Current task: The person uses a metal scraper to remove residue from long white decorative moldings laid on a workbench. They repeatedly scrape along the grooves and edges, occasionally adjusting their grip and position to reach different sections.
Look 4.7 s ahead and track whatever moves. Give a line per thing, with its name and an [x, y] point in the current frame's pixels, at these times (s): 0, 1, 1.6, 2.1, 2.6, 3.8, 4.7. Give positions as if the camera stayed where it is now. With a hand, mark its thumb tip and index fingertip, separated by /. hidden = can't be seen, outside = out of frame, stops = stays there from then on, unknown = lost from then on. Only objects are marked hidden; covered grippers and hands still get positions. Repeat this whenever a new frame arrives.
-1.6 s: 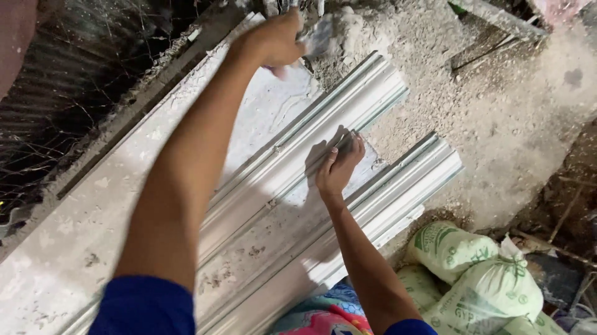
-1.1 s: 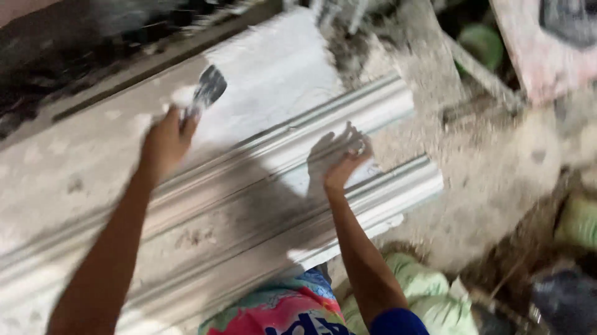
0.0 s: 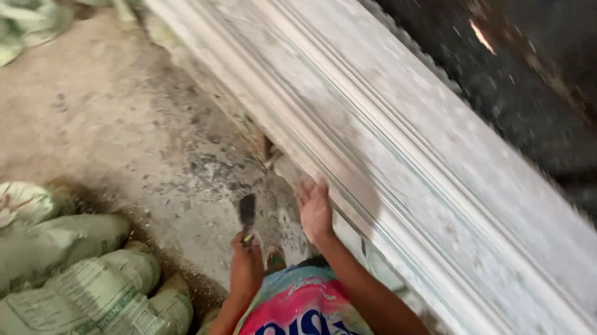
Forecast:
metal scraper with plaster-stained handle: [247, 221] [116, 77] outside outside outside outside outside
left hand: [262, 247]/[245, 233] [117, 75]/[130, 85] outside outside outside outside outside
right hand: [318, 189]/[318, 175] [154, 63]/[162, 69] outside outside outside outside outside

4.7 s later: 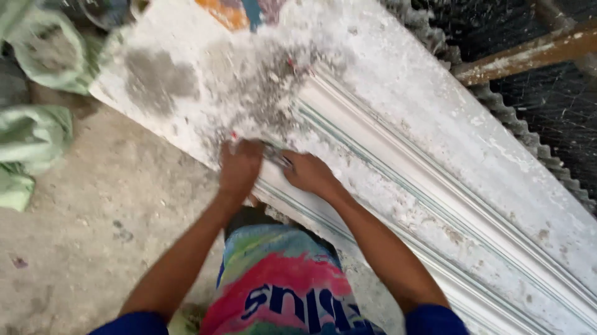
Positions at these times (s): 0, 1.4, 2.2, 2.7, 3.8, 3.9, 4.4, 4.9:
metal scraper with plaster-stained handle: [276, 156] [273, 142] [294, 149] [366, 206] [328, 187] [331, 189] [426, 256] [362, 194]
left hand: [251, 160]/[260, 147] [263, 166]/[260, 155] [299, 153]/[289, 147] [370, 214]/[363, 208] [323, 183]/[330, 187] [326, 186]/[335, 188] [421, 253]/[423, 253] [368, 201]/[352, 193]
right hand: [287, 170]/[279, 155] [275, 161]/[280, 151] [401, 259]/[434, 270] [410, 258]/[444, 275] [405, 259]/[447, 282] [404, 259]/[448, 283] [411, 271]/[442, 286] [457, 297]/[487, 313]

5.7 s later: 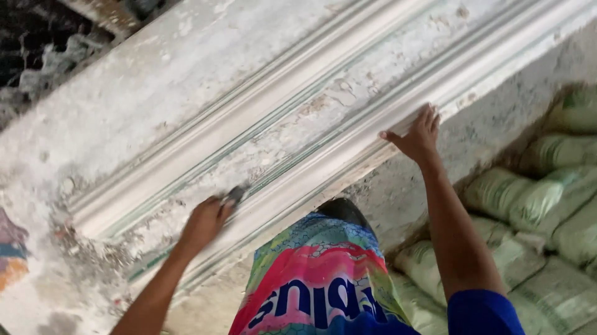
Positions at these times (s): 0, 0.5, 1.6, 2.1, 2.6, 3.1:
metal scraper with plaster-stained handle: [228, 202] [368, 107] [389, 96] [363, 103] [408, 74] [518, 1]
left hand: [235, 204]/[229, 214] [371, 114]/[365, 116] [391, 108]/[390, 105] [373, 105]/[360, 118] [423, 72]/[402, 89] outside/[505, 9]
right hand: [379, 138]/[428, 107] [381, 136]/[430, 106] [474, 84]/[497, 57] [495, 51]/[533, 23] [494, 49]/[537, 23] [500, 58]/[525, 31]

